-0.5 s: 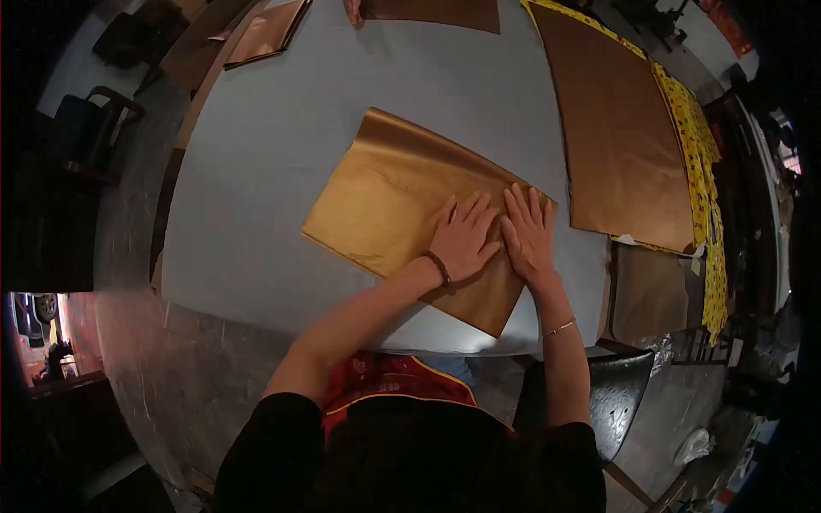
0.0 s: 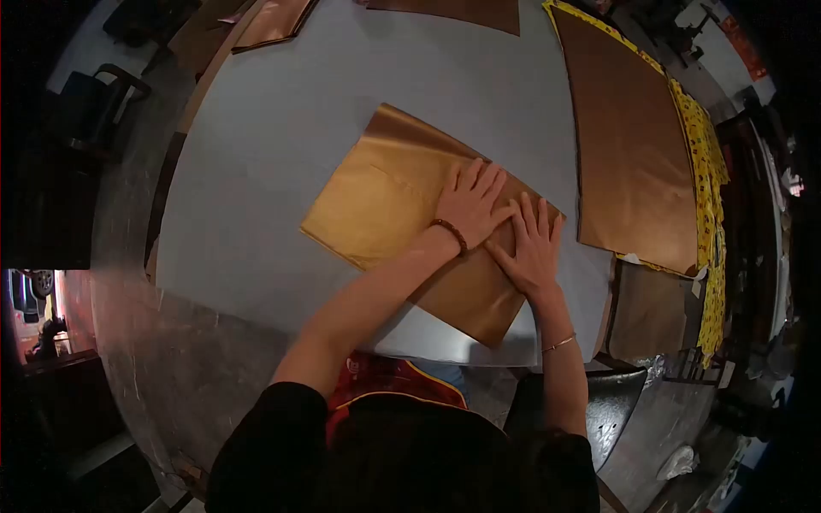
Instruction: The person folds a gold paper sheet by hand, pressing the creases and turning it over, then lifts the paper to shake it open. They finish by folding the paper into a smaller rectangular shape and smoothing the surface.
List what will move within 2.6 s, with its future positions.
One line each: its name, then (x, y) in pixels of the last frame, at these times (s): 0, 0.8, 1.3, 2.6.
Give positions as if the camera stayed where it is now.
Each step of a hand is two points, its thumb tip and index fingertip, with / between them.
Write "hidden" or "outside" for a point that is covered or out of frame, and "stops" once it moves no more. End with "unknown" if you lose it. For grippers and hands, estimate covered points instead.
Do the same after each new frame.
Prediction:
left hand: (509, 210)/(500, 171) (474, 171)/(455, 133) (434, 137)/(409, 103) (406, 161)/(387, 131)
right hand: (490, 243)/(515, 200) (485, 247)/(514, 201) (484, 249)/(512, 202) (526, 219)/(551, 194)

